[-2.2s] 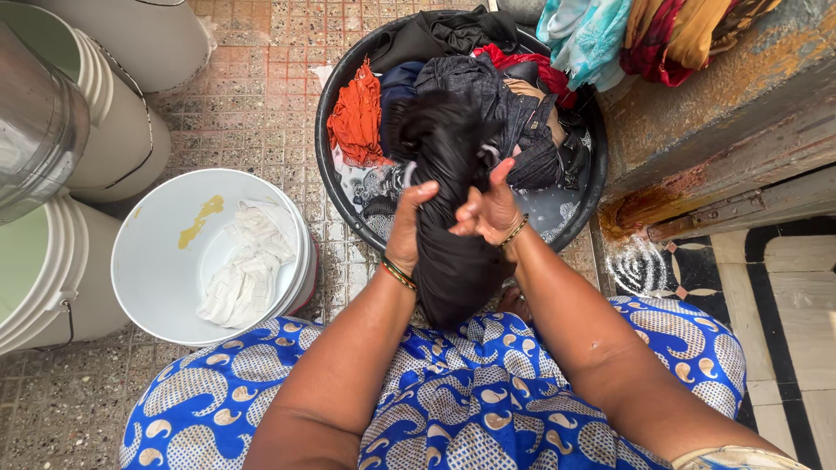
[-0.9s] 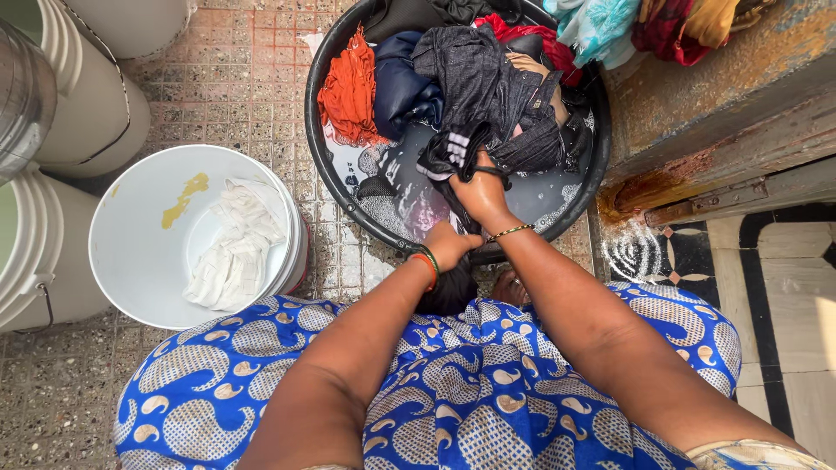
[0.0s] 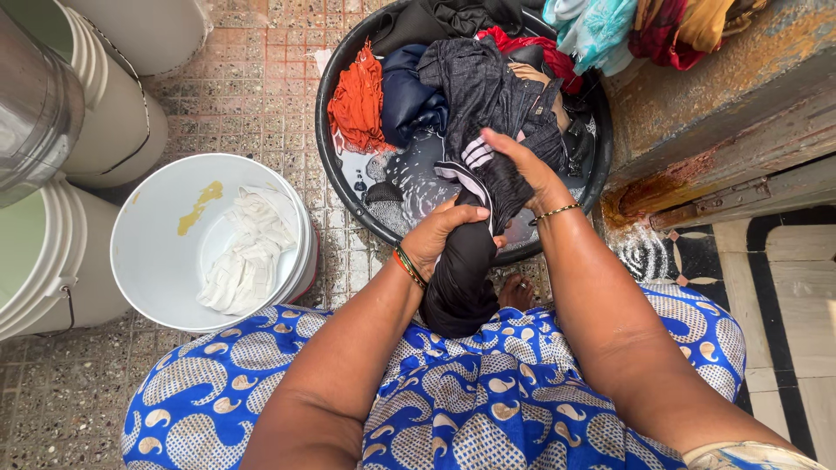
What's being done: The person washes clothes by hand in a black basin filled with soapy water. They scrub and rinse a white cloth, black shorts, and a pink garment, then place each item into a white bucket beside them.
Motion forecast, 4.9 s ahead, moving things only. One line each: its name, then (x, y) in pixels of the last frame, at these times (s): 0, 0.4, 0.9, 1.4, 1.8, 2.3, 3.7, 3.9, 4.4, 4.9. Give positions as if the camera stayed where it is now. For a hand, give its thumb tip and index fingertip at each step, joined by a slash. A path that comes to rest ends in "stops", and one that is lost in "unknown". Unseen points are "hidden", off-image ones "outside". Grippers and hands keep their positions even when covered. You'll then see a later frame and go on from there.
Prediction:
black shorts with white stripes: (475, 235) (482, 211) (486, 253) (463, 249) (286, 197) (202, 274) stops
pink garment: (432, 224) (432, 224) (432, 224) (432, 224) (432, 224) (432, 224) (443, 202) (449, 177) (491, 175) (476, 180)
left hand: (485, 211)/(498, 197) (479, 196)/(498, 193) (513, 231)/(519, 215) (487, 221)/(481, 204) (275, 124)/(221, 75) (155, 172)/(110, 166) (433, 231)/(424, 175) (434, 225)/(415, 166) (414, 167)/(411, 156) (485, 170)/(481, 138)
right hand: (495, 124)/(468, 142) (569, 134)/(499, 81) (459, 193)/(477, 182) (448, 161)/(453, 163) (501, 119)/(486, 131) (468, 160)/(466, 167) (458, 166)/(448, 167) (498, 135)/(484, 134) (598, 93)/(580, 98) (475, 175)/(469, 156)

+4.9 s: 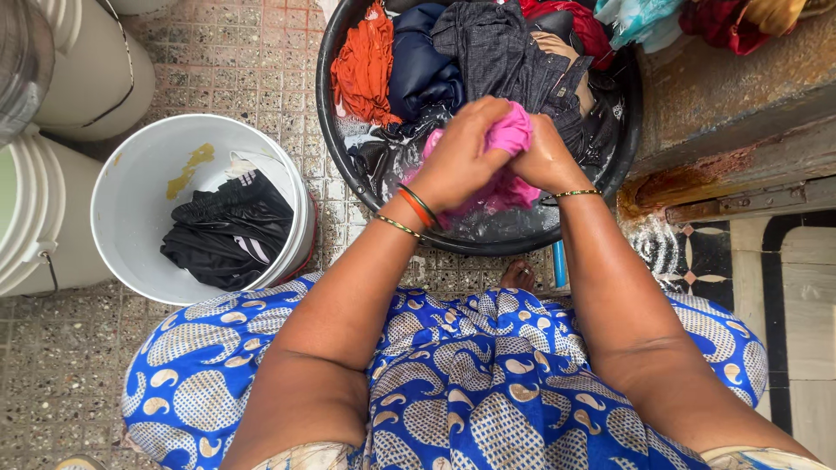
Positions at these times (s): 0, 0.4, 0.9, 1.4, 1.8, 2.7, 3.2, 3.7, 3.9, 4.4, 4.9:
pink garment: (503, 157) (480, 132) (460, 162) (449, 161) (463, 147) (450, 155) (450, 155) (467, 158) (475, 155) (476, 163) (440, 163)
left hand: (508, 147)/(506, 112) (421, 123)/(426, 119) (428, 133)/(429, 125) (436, 116)/(433, 102) (403, 134)/(394, 120) (386, 107)/(400, 101) (394, 112)/(405, 103) (438, 139)/(443, 128) (454, 146)/(453, 129) (453, 152)/(457, 149) (394, 95)/(400, 112)
right hand: (493, 152)/(488, 131) (523, 104)/(540, 71) (528, 173)/(511, 144) (481, 170)/(477, 145) (539, 87)/(557, 72) (507, 184)/(512, 192) (488, 185)/(499, 191) (500, 143)/(506, 147) (528, 98)/(526, 104) (501, 123)/(486, 113) (497, 143)/(483, 123)

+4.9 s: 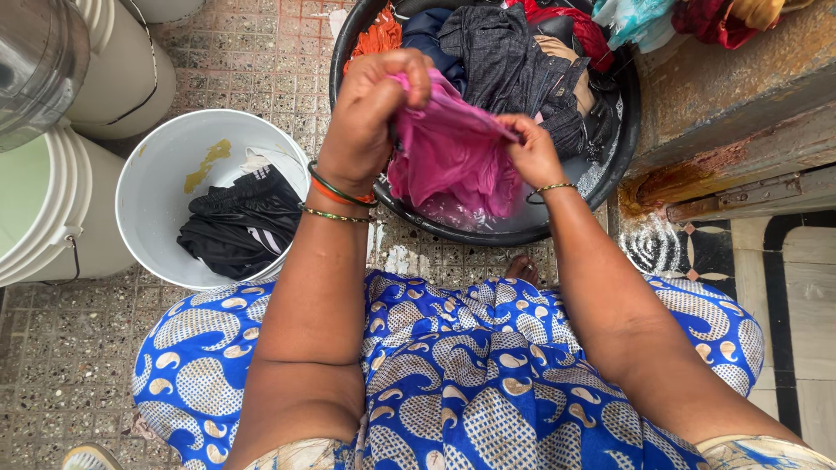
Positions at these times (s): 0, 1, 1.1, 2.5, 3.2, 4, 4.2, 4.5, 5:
pink garment: (451, 154) (428, 136) (429, 134) (459, 154) (458, 180) (471, 159) (488, 156) (496, 139) (475, 170)
left hand: (407, 88)/(412, 104) (304, 75)/(296, 75) (301, 69)/(296, 66) (436, 158)/(434, 142) (429, 198)/(437, 194) (320, 106)/(325, 93) (367, 131)/(356, 101) (352, 90)/(347, 83) (464, 118)/(438, 82)
right hand: (505, 142)/(492, 122) (549, 147)/(563, 127) (557, 145)/(580, 123) (504, 150)/(506, 135) (502, 205)/(497, 186) (627, 124)/(616, 105) (663, 102)/(652, 76) (717, 81)/(725, 47) (487, 145)/(485, 110)

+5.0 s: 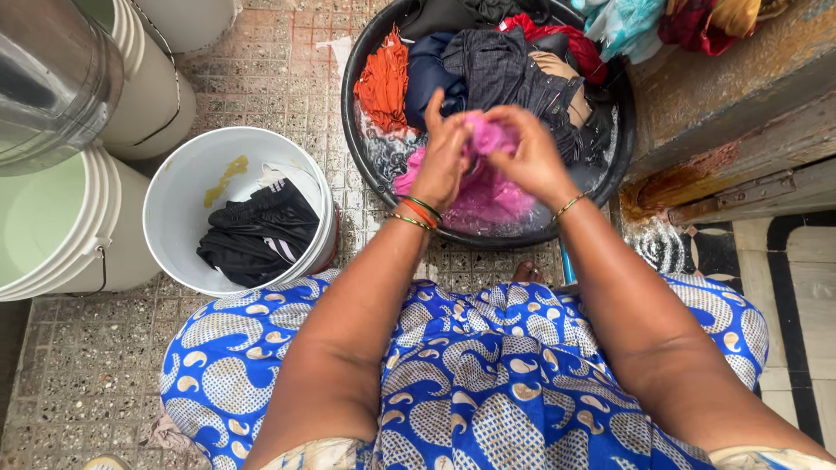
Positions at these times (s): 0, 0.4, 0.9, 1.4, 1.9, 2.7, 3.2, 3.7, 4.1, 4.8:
pink garment: (478, 176) (502, 127) (486, 136) (473, 123) (498, 95) (467, 166) (459, 180) (461, 197) (474, 164) (503, 54)
left hand: (467, 128)/(441, 95) (475, 214)/(443, 123) (512, 185)/(506, 182) (446, 88)/(456, 79) (514, 157)/(501, 90) (459, 159)/(436, 154) (454, 211)/(464, 186) (436, 231)/(436, 226) (498, 175)/(491, 223) (517, 3)/(560, 5)
right hand: (489, 152)/(486, 118) (562, 89)/(580, 68) (524, 106)/(529, 56) (475, 166)/(476, 122) (569, 34)/outside (489, 175)/(495, 112) (517, 228)/(515, 218) (521, 240)/(516, 234) (513, 151)/(518, 123) (689, 37)/(620, 74)

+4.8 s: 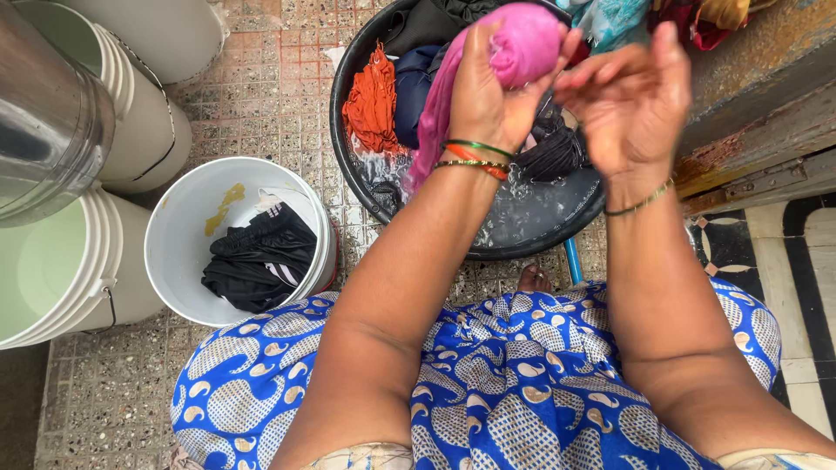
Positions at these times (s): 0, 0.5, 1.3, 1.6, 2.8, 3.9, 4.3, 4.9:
pink garment: (477, 65) (511, 135) (539, 125) (541, 116) (506, 147) (567, 106) (535, 107) (525, 107)
left hand: (486, 15)/(530, 13) (476, 137)/(513, 121) (475, 194)/(461, 183) (451, 172)/(450, 155) (519, 265)/(523, 258) (483, 186)/(460, 155) (414, 123)/(413, 132) (424, 122)/(426, 102)
right hand: (656, 41)/(591, 81) (527, 118)/(478, 92) (513, 124)/(501, 116) (518, 113)/(510, 108) (482, 144)/(479, 154) (611, 64)/(580, 80) (568, 94)/(541, 85) (567, 80)/(544, 79)

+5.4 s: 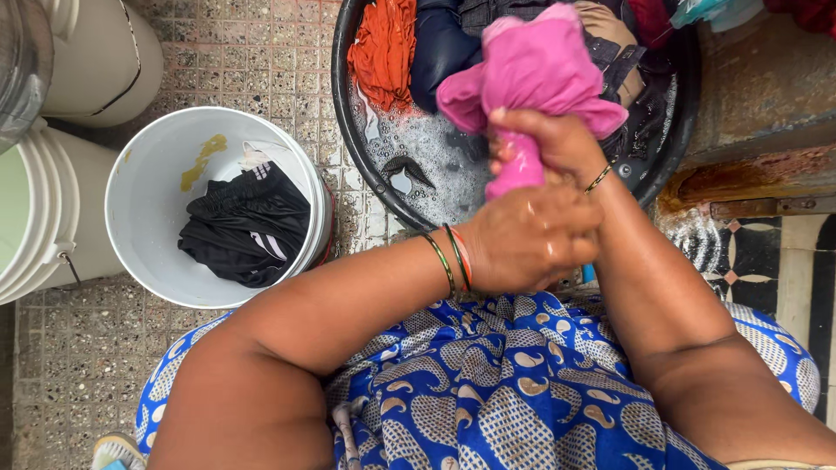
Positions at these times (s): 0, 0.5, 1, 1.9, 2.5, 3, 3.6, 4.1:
pink garment: (529, 102) (497, 127) (500, 126) (488, 156) (509, 184) (476, 238) (487, 187) (487, 222)
left hand: (568, 267)/(575, 253) (531, 258)/(524, 256) (433, 83)/(444, 89) (512, 120)/(537, 121) (550, 194)/(547, 185) (542, 208)/(546, 207) (514, 123)/(553, 122) (550, 177)/(549, 177)
right hand: (500, 114)/(499, 132) (460, 156)/(468, 163) (547, 77)/(485, 100) (624, 112)/(549, 108) (534, 102)/(538, 72) (512, 144)/(479, 141) (630, 105)/(521, 73) (542, 125)/(523, 105)

